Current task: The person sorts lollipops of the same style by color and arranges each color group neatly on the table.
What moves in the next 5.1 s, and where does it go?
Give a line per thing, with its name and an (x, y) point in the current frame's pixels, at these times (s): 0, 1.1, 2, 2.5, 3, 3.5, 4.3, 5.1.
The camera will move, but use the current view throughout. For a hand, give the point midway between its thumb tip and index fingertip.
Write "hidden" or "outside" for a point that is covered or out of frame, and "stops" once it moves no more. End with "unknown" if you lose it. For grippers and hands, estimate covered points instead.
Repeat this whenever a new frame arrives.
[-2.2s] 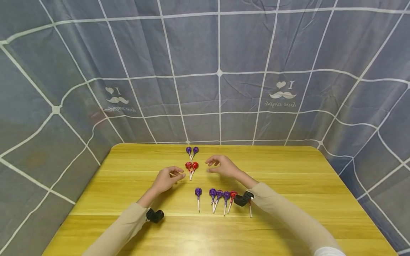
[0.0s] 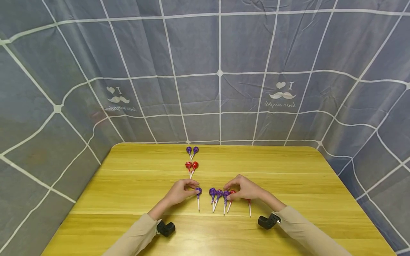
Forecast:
purple lollipop: (199, 196) (198, 195) (199, 196) (198, 196) (196, 193) (197, 186) (198, 166) (204, 156)
purple lollipop: (218, 198) (218, 198) (218, 197) (218, 196) (219, 191) (219, 183) (219, 166) (218, 156)
left hand: (197, 189) (198, 190) (198, 192) (197, 193) (195, 189) (195, 181) (198, 162) (202, 152)
right hand: (222, 194) (216, 195) (215, 195) (216, 193) (217, 188) (218, 180) (217, 163) (217, 153)

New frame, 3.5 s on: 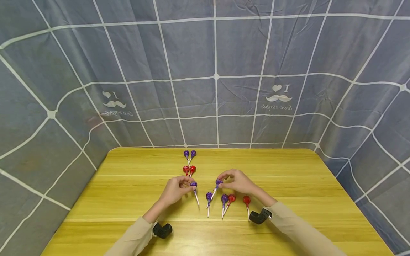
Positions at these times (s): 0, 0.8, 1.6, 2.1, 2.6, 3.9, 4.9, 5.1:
purple lollipop: (195, 190) (196, 169) (201, 159) (203, 156) stops
purple lollipop: (217, 187) (216, 170) (216, 159) (214, 157) stops
left hand: (193, 186) (195, 166) (200, 155) (202, 153) stops
right hand: (215, 184) (214, 167) (215, 156) (213, 154) (211, 153) stops

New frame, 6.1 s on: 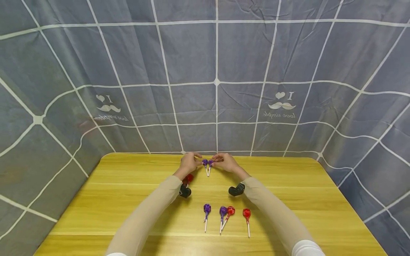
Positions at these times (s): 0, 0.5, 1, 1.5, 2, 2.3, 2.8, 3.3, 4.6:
left hand: (200, 161) (196, 161) (195, 168) (195, 177) (198, 188) (199, 195) (210, 201) (221, 204) (231, 212)
right hand: (210, 162) (211, 163) (215, 167) (218, 174) (221, 187) (225, 192) (232, 198) (239, 203) (243, 212)

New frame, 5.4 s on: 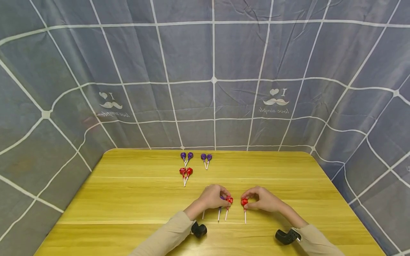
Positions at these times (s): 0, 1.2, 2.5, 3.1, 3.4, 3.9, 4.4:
red lollipop: (229, 205) (229, 202) (210, 183) (203, 176) stops
red lollipop: (245, 206) (244, 203) (232, 186) (221, 176) (216, 175) stops
left hand: (229, 202) (228, 199) (209, 179) (201, 172) stops
right hand: (241, 204) (240, 201) (230, 183) (219, 174) (214, 172) (211, 170) (211, 172)

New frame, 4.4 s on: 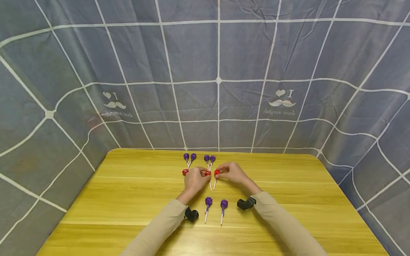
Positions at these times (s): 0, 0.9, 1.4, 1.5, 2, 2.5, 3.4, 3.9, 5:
left hand: (207, 174) (207, 173) (206, 173) (206, 173) (206, 173) (206, 173) (201, 176) (200, 187) (207, 200)
right hand: (214, 174) (211, 174) (211, 175) (211, 175) (212, 175) (212, 175) (218, 174) (221, 184) (224, 200)

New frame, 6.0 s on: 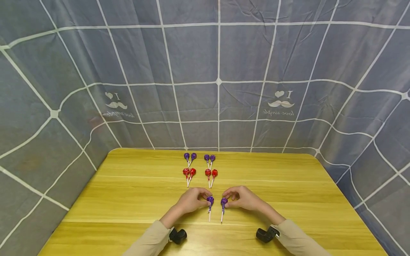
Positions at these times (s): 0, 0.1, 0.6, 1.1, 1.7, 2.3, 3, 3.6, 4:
purple lollipop: (210, 205) (210, 205) (211, 205) (212, 206) (213, 199) (216, 181) (220, 163) (223, 161) (225, 161)
purple lollipop: (224, 206) (224, 206) (224, 207) (224, 207) (228, 204) (234, 187) (233, 166) (230, 162) (231, 162)
left hand: (209, 201) (209, 201) (211, 202) (210, 203) (212, 196) (215, 177) (218, 160) (222, 157) (224, 157)
right hand: (222, 202) (222, 202) (222, 204) (222, 204) (226, 201) (232, 185) (232, 164) (230, 159) (230, 159)

